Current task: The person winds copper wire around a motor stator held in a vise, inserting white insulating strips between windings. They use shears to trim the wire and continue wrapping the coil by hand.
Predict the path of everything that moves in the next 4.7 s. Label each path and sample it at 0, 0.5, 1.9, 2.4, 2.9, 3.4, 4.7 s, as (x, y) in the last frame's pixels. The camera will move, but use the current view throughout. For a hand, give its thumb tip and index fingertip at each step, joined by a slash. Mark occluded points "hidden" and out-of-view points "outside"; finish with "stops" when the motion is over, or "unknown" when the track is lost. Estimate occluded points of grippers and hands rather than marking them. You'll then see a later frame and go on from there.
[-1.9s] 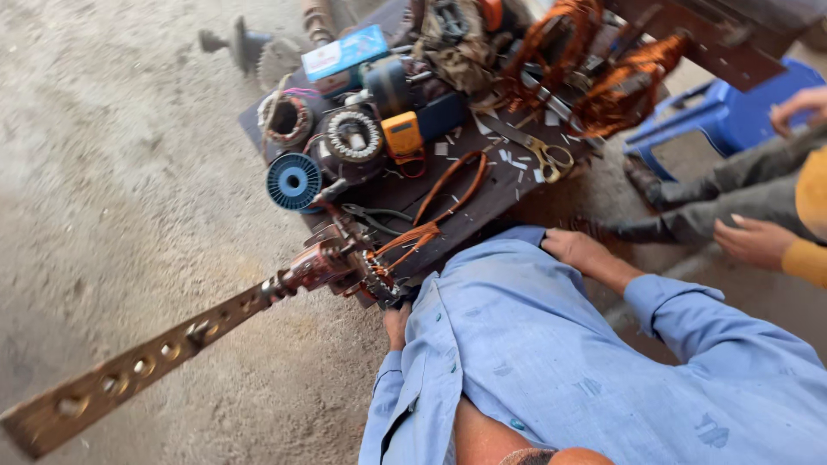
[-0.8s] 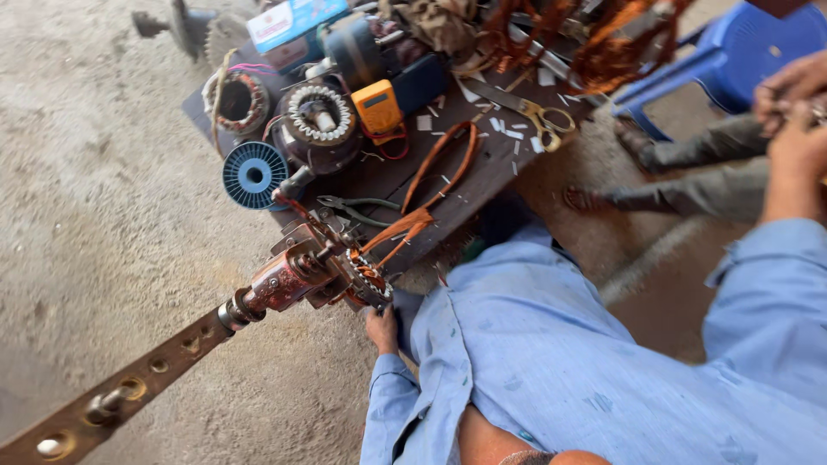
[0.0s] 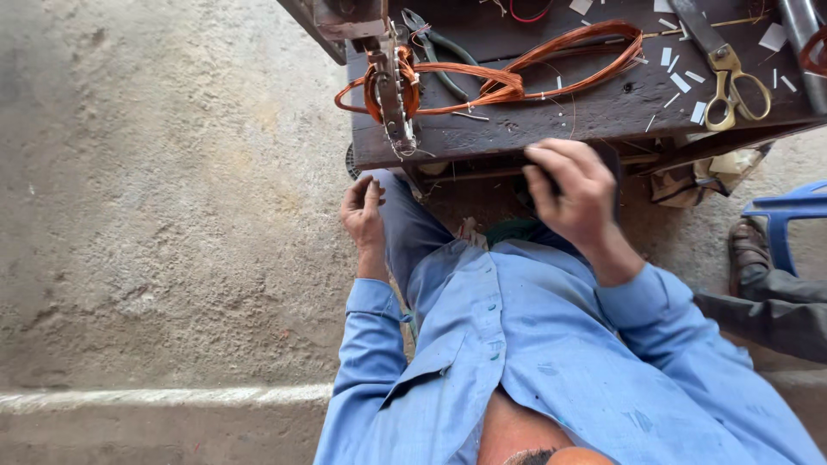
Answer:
small copper wire coil: (455, 88) (431, 78) (418, 87) (442, 91) (416, 88) (411, 109) (424, 116)
left hand: (372, 162)/(371, 155) (377, 109)/(371, 95) (351, 95)/(347, 78) (358, 114)/(363, 104) (373, 123)/(378, 111) (377, 126)/(375, 116) (372, 136)/(372, 110)
right hand: (528, 165)/(533, 150) (426, 131)/(417, 111) (410, 84)/(412, 35) (466, 86)/(465, 75) (418, 115)/(404, 77) (412, 106)/(401, 97) (410, 106)/(403, 88)

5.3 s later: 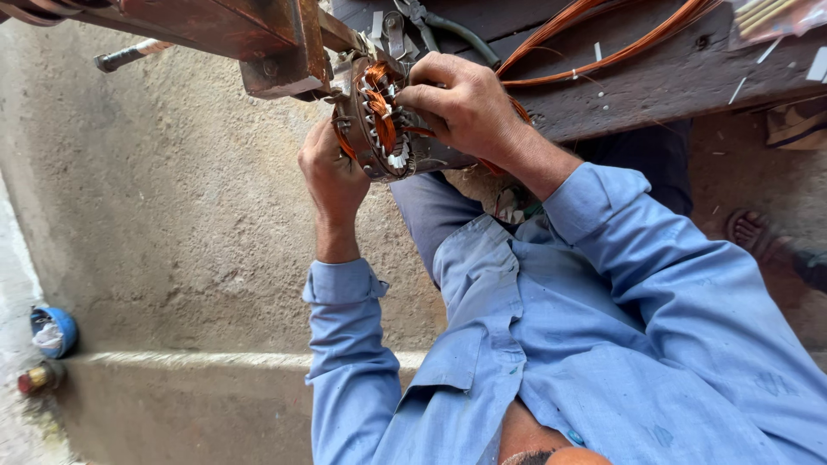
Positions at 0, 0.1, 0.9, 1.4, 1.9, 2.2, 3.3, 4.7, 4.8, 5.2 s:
small copper wire coil: (416, 129) (416, 129) (415, 129) (411, 129) (409, 128) (426, 136) (422, 138) (440, 151) stops
right hand: (411, 111)/(399, 94) (413, 109)/(401, 95) (408, 103)/(403, 90) (401, 103)/(402, 93) (397, 106)/(407, 93) (413, 97)/(433, 89) (412, 118)/(400, 97) (410, 143)/(407, 97) stops

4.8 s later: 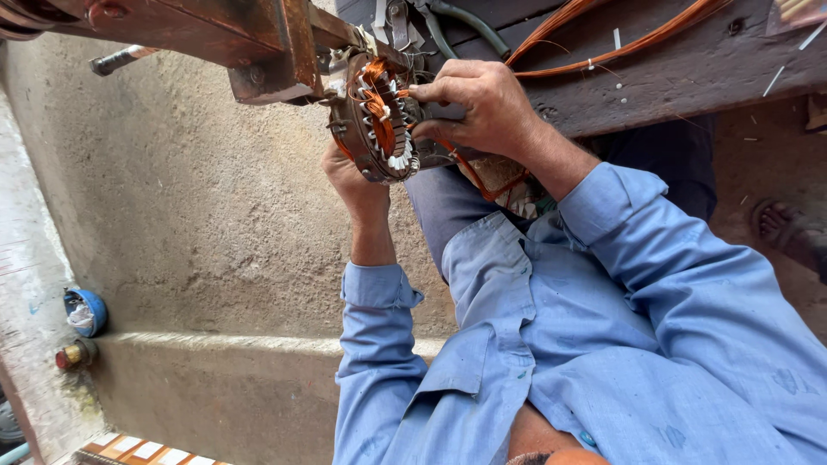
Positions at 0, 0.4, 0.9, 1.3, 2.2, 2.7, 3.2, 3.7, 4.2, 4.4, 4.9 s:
small copper wire coil: (448, 147) (448, 147) (449, 146) (446, 141) (437, 85) (430, 126) (436, 115) (465, 127) (507, 114) (515, 105) (473, 127)
left hand: (384, 133)/(377, 127) (382, 129)/(374, 116) (383, 130)/(377, 119) (386, 126)/(378, 116) (389, 127)/(384, 124) (389, 125)/(383, 114) (384, 129)/(383, 116) (411, 211)/(403, 206) (476, 126)/(476, 62) (486, 138)/(483, 79) (458, 200)/(456, 186)
right hand: (417, 139)/(414, 92) (418, 138)/(415, 90) (418, 137)/(418, 92) (417, 133)/(417, 88) (427, 139)/(415, 120) (416, 102)/(408, 79) (437, 89)/(432, 71) (496, 115)/(508, 62) (504, 119)/(515, 64) (515, 119)/(527, 72) (803, 60)/(819, 49)

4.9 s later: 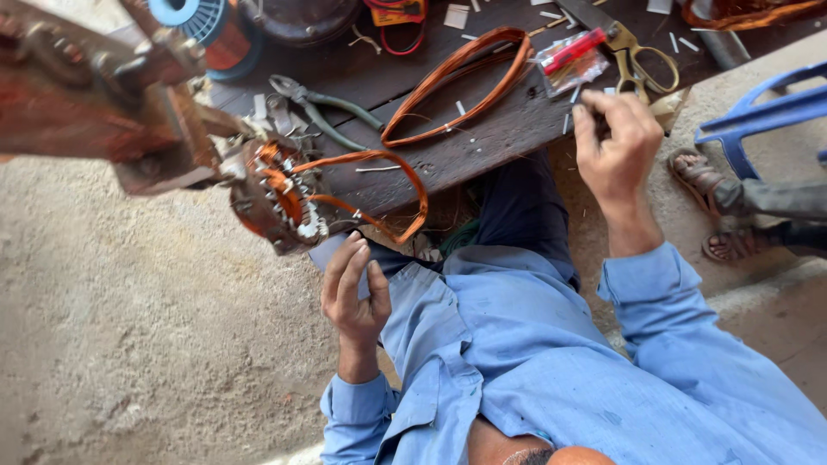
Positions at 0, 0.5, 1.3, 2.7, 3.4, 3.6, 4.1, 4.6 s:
small copper wire coil: (368, 191) (368, 191) (317, 164) (367, 159) (341, 170) (341, 160) (320, 173) (337, 181)
left hand: (370, 259)/(366, 246) (380, 267)/(378, 260) (384, 203)/(360, 150) (351, 179)/(354, 175) (346, 182)/(356, 177) (341, 182)/(358, 173) (342, 186)/(353, 179) (372, 265)/(366, 257)
right hand: (574, 110)/(580, 102) (435, 205)/(438, 195) (364, 155)/(355, 124) (385, 132)/(375, 122) (328, 165)/(314, 143) (330, 152)/(334, 126) (318, 164)/(322, 161) (306, 161)/(312, 160)

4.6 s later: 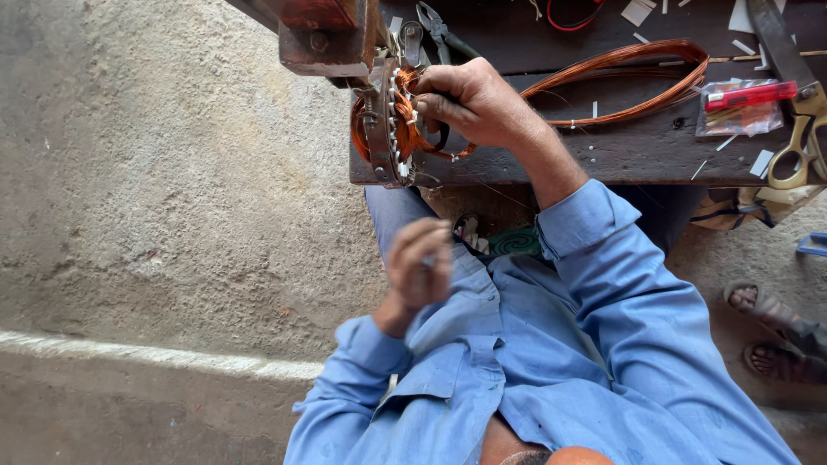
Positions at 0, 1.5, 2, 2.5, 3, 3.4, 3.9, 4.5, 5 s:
small copper wire coil: (437, 136) (444, 101) (445, 98) (425, 97) (409, 92) (420, 94) (446, 95) (429, 95) (434, 112)
left hand: (434, 232)/(435, 222) (365, 149)/(374, 143) (382, 153)/(364, 129) (375, 159)/(361, 141) (359, 163)/(340, 146) (370, 157)/(357, 146) (375, 139)/(376, 127) (369, 141)/(377, 123) (366, 146)/(370, 131)
right hand: (416, 103)/(420, 105) (438, 162)/(415, 137) (435, 161)/(412, 137) (425, 160)/(405, 143) (426, 158)/(399, 142) (426, 163)/(402, 142) (429, 151)/(436, 138) (418, 146)/(416, 130) (426, 160)/(418, 138)

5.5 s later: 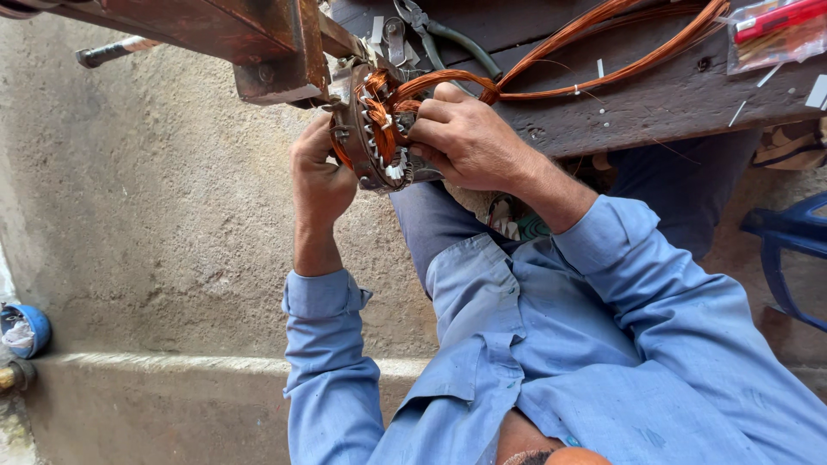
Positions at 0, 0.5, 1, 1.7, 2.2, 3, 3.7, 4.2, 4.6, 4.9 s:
small copper wire coil: (420, 90) (418, 87) (420, 88) (422, 95) (419, 92) (415, 86) (409, 78) (422, 83) stops
left hand: (370, 148)/(369, 134) (405, 142)/(386, 131) (402, 139)/(384, 128) (392, 149)/(378, 144) (362, 140)/(361, 139) (374, 142)/(362, 122) (360, 141)/(356, 135) (367, 136)/(370, 133) (372, 136)/(368, 128) (380, 136)/(371, 125)
right hand: (411, 154)/(410, 137) (414, 148)/(412, 131) (411, 148)/(414, 132) (410, 155)/(416, 139) (417, 150)/(423, 133) (417, 143)/(413, 121) (418, 117)/(416, 105) (433, 112)/(424, 101) (425, 131)/(423, 98) (406, 109)/(411, 94)

